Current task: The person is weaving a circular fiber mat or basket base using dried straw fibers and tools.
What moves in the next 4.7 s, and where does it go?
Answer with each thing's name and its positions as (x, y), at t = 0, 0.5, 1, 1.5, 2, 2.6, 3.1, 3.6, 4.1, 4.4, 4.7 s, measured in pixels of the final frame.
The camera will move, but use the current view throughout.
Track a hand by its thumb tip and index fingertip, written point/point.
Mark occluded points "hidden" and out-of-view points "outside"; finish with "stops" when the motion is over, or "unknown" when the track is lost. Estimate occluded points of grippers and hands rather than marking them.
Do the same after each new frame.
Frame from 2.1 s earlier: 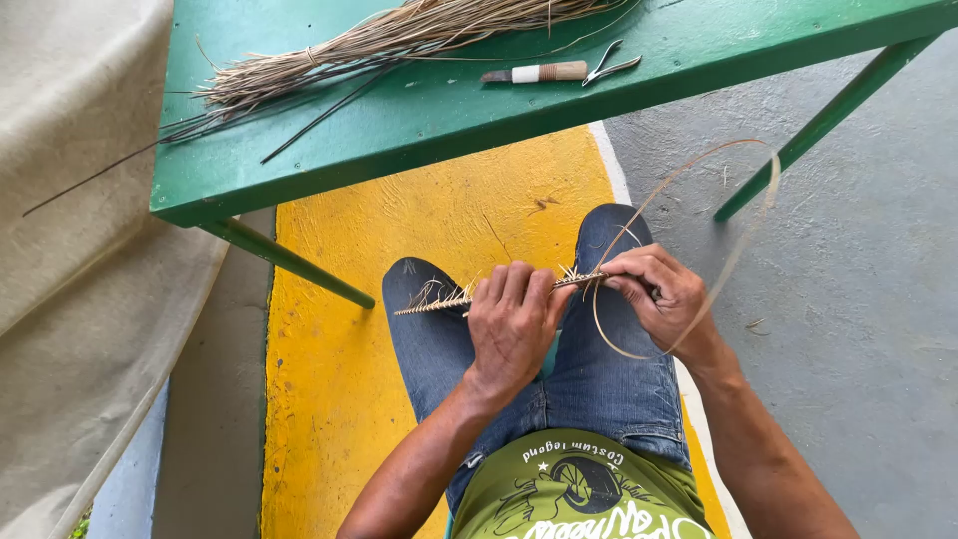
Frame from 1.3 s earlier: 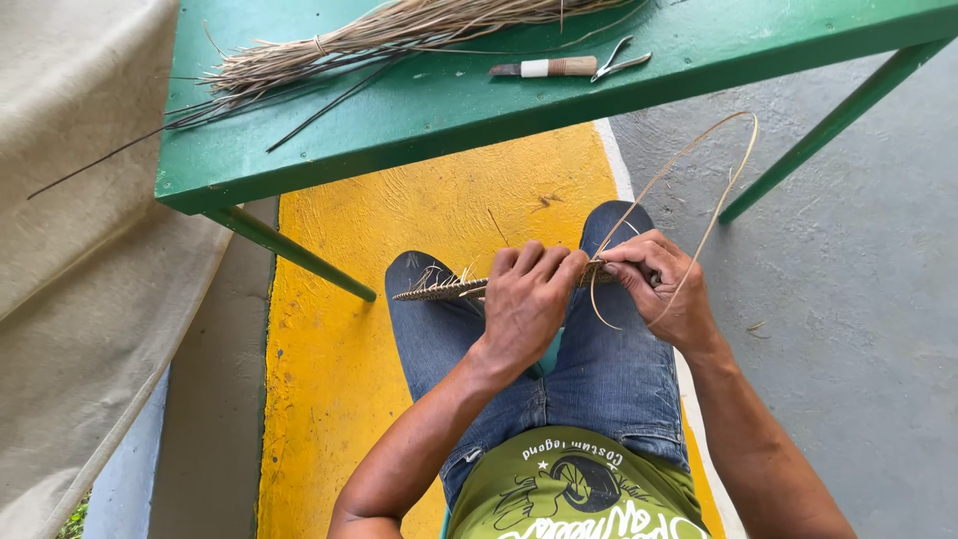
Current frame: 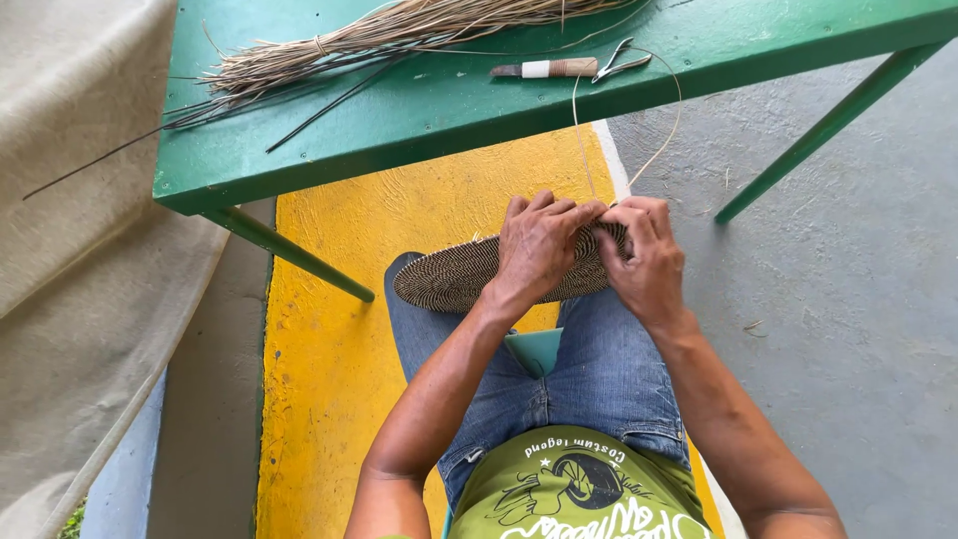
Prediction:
blue-handled awl: hidden (838, 319) hidden hidden hidden hidden hidden hidden (639, 223) (641, 253) (642, 284)
long straw weaving strand: (659, 60) (771, 285) (608, 196) (662, 218) (654, 219) (644, 211) (641, 194) (660, 167) (607, 129) (610, 112) (667, 106)
left hand: (579, 228)/(602, 206) (583, 218)/(605, 202) (579, 244)/(603, 215) (581, 240)/(592, 217) (585, 245)/(590, 223) (583, 247)/(589, 225) (589, 238)/(587, 230) (593, 233)/(592, 229) (580, 220)/(596, 207) (587, 219)/(603, 205) (589, 219)/(606, 206)
right hand: (595, 230)/(608, 217) (821, 278)/(799, 283) (604, 204)/(594, 195) (608, 211)/(609, 199) (608, 216)/(607, 205) (601, 230)/(599, 217) (616, 208)/(616, 180) (614, 200)/(621, 205) (618, 208)/(623, 202) (610, 219)/(612, 224) (633, 220)/(638, 222)

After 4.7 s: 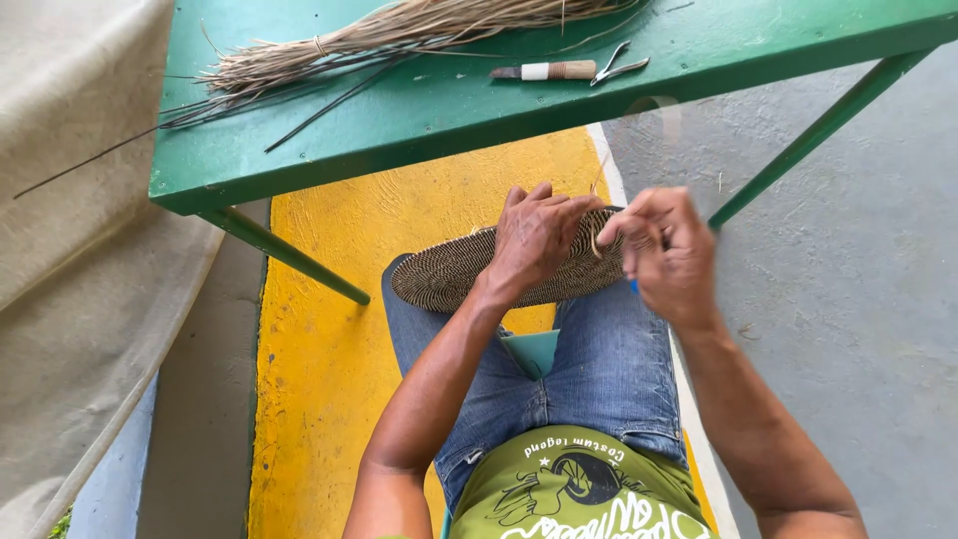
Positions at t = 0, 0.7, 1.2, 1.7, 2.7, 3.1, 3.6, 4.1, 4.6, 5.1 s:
round woven fiber mat: (516, 260) (513, 268) (512, 269) (513, 265) (514, 276) (512, 274) (514, 275) (514, 276) stops
long straw weaving strand: (659, 102) (596, 81) (651, 57) (648, 98) (594, 255) (658, 225) (656, 229) (650, 230) (642, 224) (649, 232)
left hand: (584, 216)/(600, 203) (570, 228)/(590, 216) (580, 235)/(582, 227) (560, 237)/(591, 215) (568, 256)/(602, 231) (572, 249)/(590, 220) (577, 249)/(583, 228) (578, 251)/(583, 232) (582, 257)/(577, 251) (584, 262)/(579, 254)
right hand: (627, 216)/(631, 217) (626, 228)/(632, 215) (601, 210)/(605, 210) (594, 195)/(601, 182) (600, 205)/(590, 184) (596, 215)/(595, 204) (597, 220)/(596, 211) (596, 223)/(595, 211) (593, 233)/(594, 239) (595, 242)/(593, 245)

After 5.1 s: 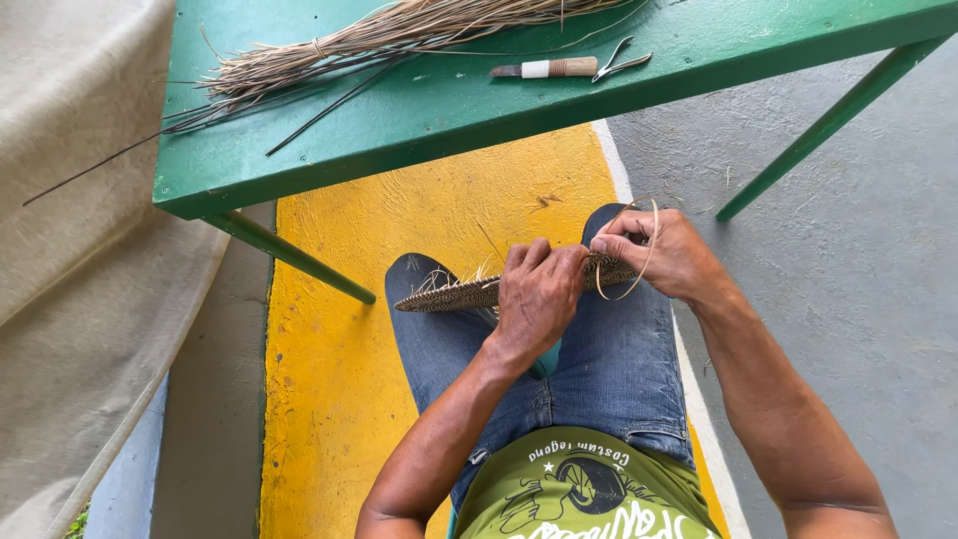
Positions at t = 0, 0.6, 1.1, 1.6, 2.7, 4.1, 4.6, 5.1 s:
round woven fiber mat: (518, 284) (518, 290) (517, 297) (514, 289) (521, 266) (520, 265) (512, 267) (513, 260)
long straw weaving strand: (654, 232) (675, 263) (643, 262) (626, 263) (621, 177) (612, 257) (619, 43) (581, 14)
left hand: (588, 263)/(583, 256) (587, 275)/(585, 263) (581, 294)/(567, 267) (588, 276)/(560, 265) (576, 241)/(601, 219) (575, 230)/(589, 210) (573, 233)/(573, 228) (572, 222)/(588, 200)
right hand: (599, 242)/(597, 246) (599, 253)/(595, 253) (607, 283)/(613, 273) (602, 267)/(611, 265) (592, 191)/(594, 188) (772, 262)/(766, 242) (602, 210)/(606, 208) (595, 221)/(602, 212)

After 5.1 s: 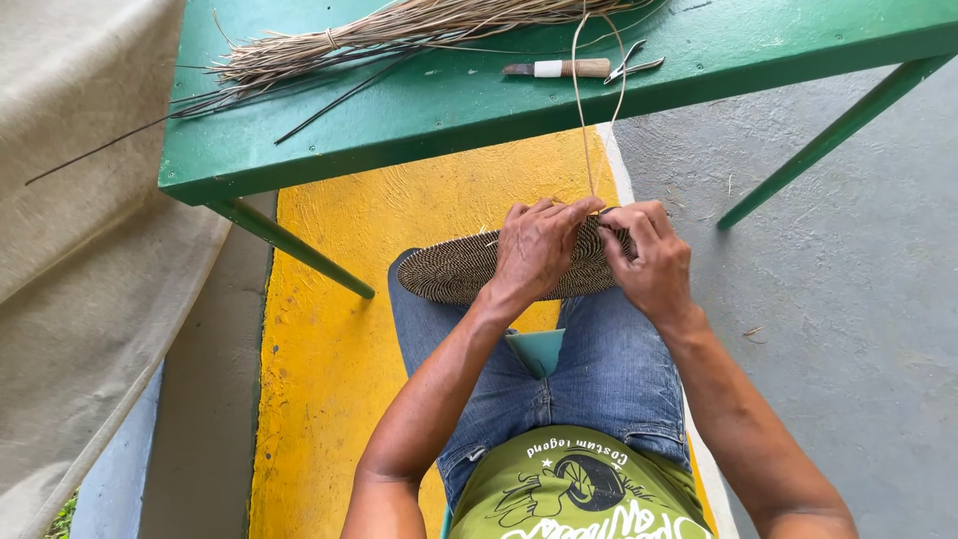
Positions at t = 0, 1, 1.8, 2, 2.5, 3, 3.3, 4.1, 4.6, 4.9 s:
round woven fiber mat: (521, 259) (521, 261) (529, 258) (527, 269) (519, 273) (518, 275) (520, 277) (517, 275) (542, 262) (553, 268)
blue-handled awl: hidden hidden (773, 324) hidden hidden hidden hidden hidden (591, 401) (633, 303)
long straw weaving strand: (602, 18) (623, 45) (691, 279) (616, 336) (672, 234) (669, 242) (650, 243) (686, 206) (663, 186) (692, 202)
left hand: (582, 224)/(598, 202) (585, 223)/(599, 199) (585, 216)/(606, 190) (587, 233)/(588, 196) (580, 253)/(580, 237) (582, 258)/(582, 237) (582, 259)/(584, 247) (587, 253)/(581, 250) (578, 235)/(566, 225) (595, 244)/(589, 231)
right hand: (604, 224)/(612, 215) (598, 224)/(603, 214) (830, 327)/(832, 359) (653, 233)/(657, 216) (615, 210)/(614, 201) (614, 218)/(612, 207) (598, 235)/(597, 216) (610, 249)/(613, 230) (572, 414)/(569, 390) (622, 308)/(629, 269)

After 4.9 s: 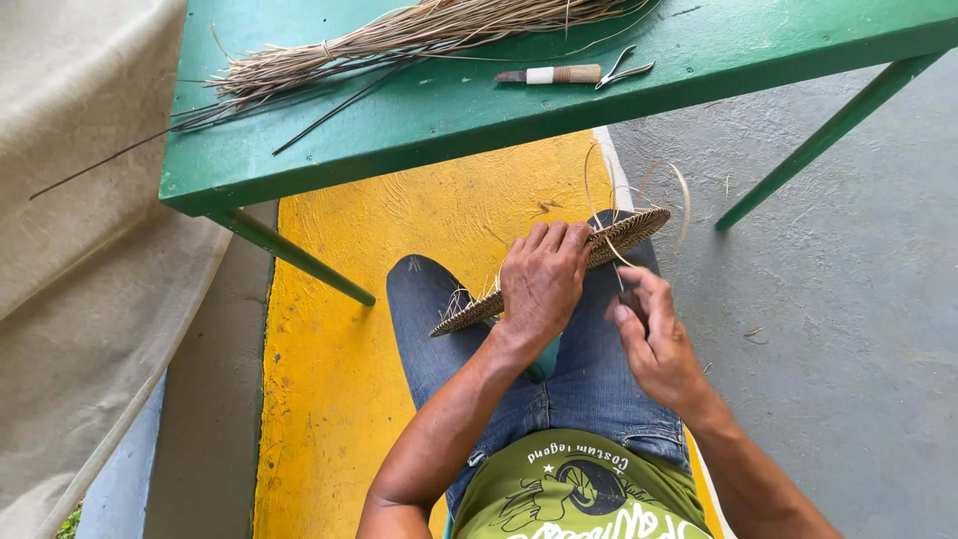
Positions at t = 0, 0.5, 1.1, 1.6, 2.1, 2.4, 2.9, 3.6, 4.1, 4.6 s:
blue-handled awl: (630, 304) (618, 297) (620, 322) (623, 326) (626, 327) (624, 326) (623, 326) (620, 314) (611, 315) (610, 317)
long straw weaving strand: (686, 202) (682, 222) (700, 230) (693, 237) (695, 241) (702, 242) (707, 244) (699, 226) (680, 228) (685, 232)
left hand: (591, 246)/(584, 234) (596, 251)/(587, 245) (601, 261)/(592, 254) (602, 265)/(593, 256) (601, 265)/(592, 256) (604, 266)/(596, 260) (598, 286)/(599, 262) (598, 260)/(586, 254) stops
right hand: (619, 310)/(625, 270) (611, 286)/(609, 255) (620, 294)/(612, 263) (624, 296)/(612, 266) (626, 295)/(613, 264) (622, 297)/(615, 267) (623, 298)/(618, 267) (621, 280)/(611, 256) (611, 289)/(606, 255) (609, 291)/(605, 260)

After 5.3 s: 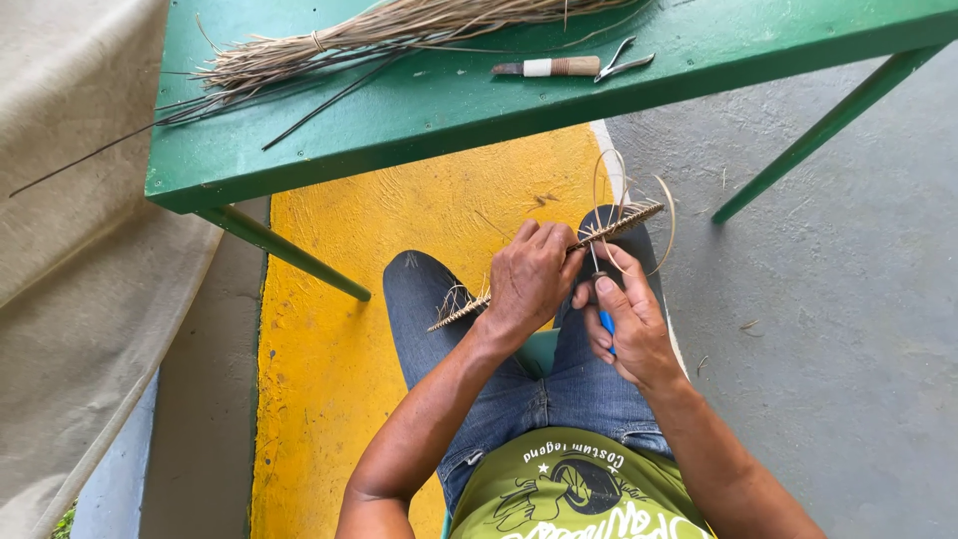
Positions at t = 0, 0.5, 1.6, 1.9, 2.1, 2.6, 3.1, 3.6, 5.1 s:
round woven fiber mat: (545, 266) (546, 267) (545, 267) (545, 268) (545, 268) (543, 263) (542, 266) (543, 267) (507, 303)
blue-handled awl: (605, 311) (609, 309) (593, 315) (592, 318) (591, 317) (594, 315) (589, 319) (588, 318) (638, 319)
long straw weaving strand: (672, 225) (674, 223) (677, 224) (683, 225) (681, 225) (684, 211) (681, 218) (683, 221) (678, 316)
left hand: (583, 254)/(568, 250) (585, 255)/(572, 251) (572, 259)/(560, 254) (576, 261)/(562, 255) (576, 261)/(562, 256) (568, 259)/(559, 251) (569, 262)/(562, 253) (572, 263)/(562, 255) (572, 339)/(567, 324)
right hand: (604, 283)/(597, 246) (609, 273)/(596, 248) (590, 286)/(582, 255) (588, 290)/(584, 257) (587, 288)/(584, 257) (592, 284)/(578, 255) (587, 288)/(577, 262) (588, 288)/(578, 264) (597, 309)/(608, 299)

